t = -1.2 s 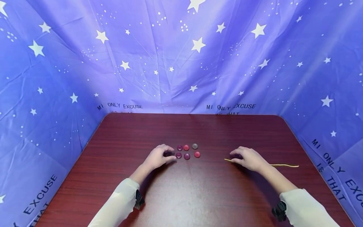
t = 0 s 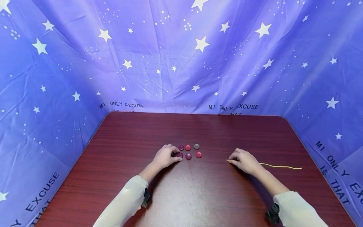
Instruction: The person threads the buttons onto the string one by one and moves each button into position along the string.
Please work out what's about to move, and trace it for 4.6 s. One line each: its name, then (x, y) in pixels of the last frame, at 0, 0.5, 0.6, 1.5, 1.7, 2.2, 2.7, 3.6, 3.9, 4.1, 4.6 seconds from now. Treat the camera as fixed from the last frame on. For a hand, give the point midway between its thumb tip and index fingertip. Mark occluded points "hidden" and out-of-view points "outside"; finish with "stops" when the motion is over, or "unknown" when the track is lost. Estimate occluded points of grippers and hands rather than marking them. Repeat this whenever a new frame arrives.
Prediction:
yellow string: (264, 164) (264, 164) (263, 164) (261, 163) (261, 162) (261, 162) (263, 163) (260, 162) (259, 162) (256, 161) (253, 160)
dark red button: (180, 156) (180, 155) (180, 155) (179, 154) (178, 152) (179, 150) (181, 147) (184, 146) (186, 146) (188, 146) (191, 147)
left hand: (183, 157) (183, 157) (183, 157) (182, 155) (181, 154) (183, 151) (184, 149) (187, 147) (189, 148) (190, 148) (194, 148)
right hand: (232, 162) (232, 161) (231, 161) (231, 159) (230, 158) (229, 155) (227, 153) (221, 152) (219, 151) (217, 151) (212, 152)

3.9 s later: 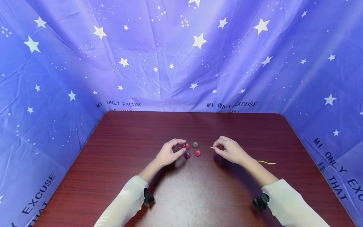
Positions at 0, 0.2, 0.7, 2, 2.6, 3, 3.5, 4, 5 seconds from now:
yellow string: (258, 161) (255, 160) (252, 160) (241, 160) (241, 160) (241, 160) (241, 161) (239, 161) (237, 161)
dark red button: (185, 145) (186, 145) (189, 146) (196, 147) stops
left hand: (188, 147) (189, 147) (192, 147) (198, 149) stops
right hand: (217, 150) (215, 150) (211, 150) (202, 153) (202, 153) (202, 153) (202, 153) (201, 151) (199, 148)

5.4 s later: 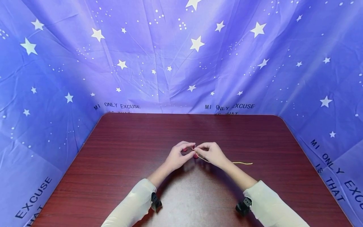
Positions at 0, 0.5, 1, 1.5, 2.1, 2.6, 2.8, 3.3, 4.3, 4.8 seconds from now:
yellow string: (234, 163) (233, 163) (233, 163) (231, 162) (231, 162) (234, 163) (235, 162) (237, 163) (213, 162) (215, 162)
dark red button: (194, 148) (195, 148) (195, 148) (195, 148) (195, 148) (196, 150) (196, 150) (197, 151) (204, 153) (208, 153)
right hand: (197, 151) (199, 150) (199, 151) (199, 151) (197, 152) (197, 152) (197, 153) (199, 154) (205, 155) (210, 156)

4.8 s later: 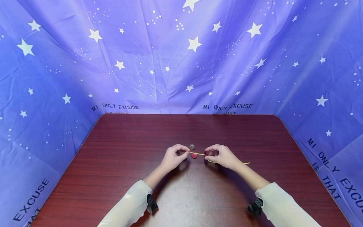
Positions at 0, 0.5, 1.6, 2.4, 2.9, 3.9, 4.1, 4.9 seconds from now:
yellow string: (213, 162) (211, 158) (214, 158) (217, 157) stops
dark red button: (206, 153) (210, 154) (217, 155) (220, 155) (222, 154) (226, 154) stops
right hand: (208, 156) (212, 157) (219, 159) (222, 157) (223, 157) (228, 157) (229, 156) (231, 156)

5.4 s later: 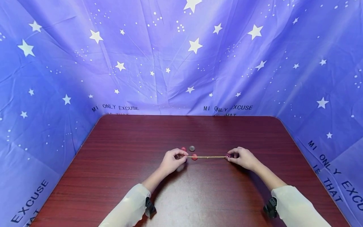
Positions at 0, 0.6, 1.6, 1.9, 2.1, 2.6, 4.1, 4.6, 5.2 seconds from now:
yellow string: (218, 157) (218, 157) (216, 158) (211, 158) (207, 158) (233, 161) (224, 157) stops
right hand: (231, 157) (230, 155) (212, 152) (207, 152) (204, 152) (198, 155) stops

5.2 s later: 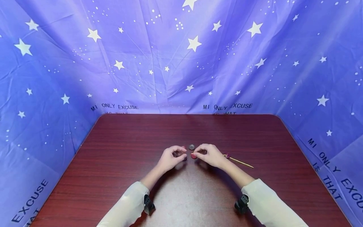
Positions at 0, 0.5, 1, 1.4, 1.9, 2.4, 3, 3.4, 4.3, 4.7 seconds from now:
yellow string: (224, 155) (225, 155) (226, 155) (226, 155) (225, 155) (225, 155) (225, 155) (226, 155) (227, 155) (232, 158)
purple button: (184, 158) (184, 158) (184, 158) (183, 157) (184, 157) (183, 157) (183, 156) (182, 155) (183, 150) (184, 148)

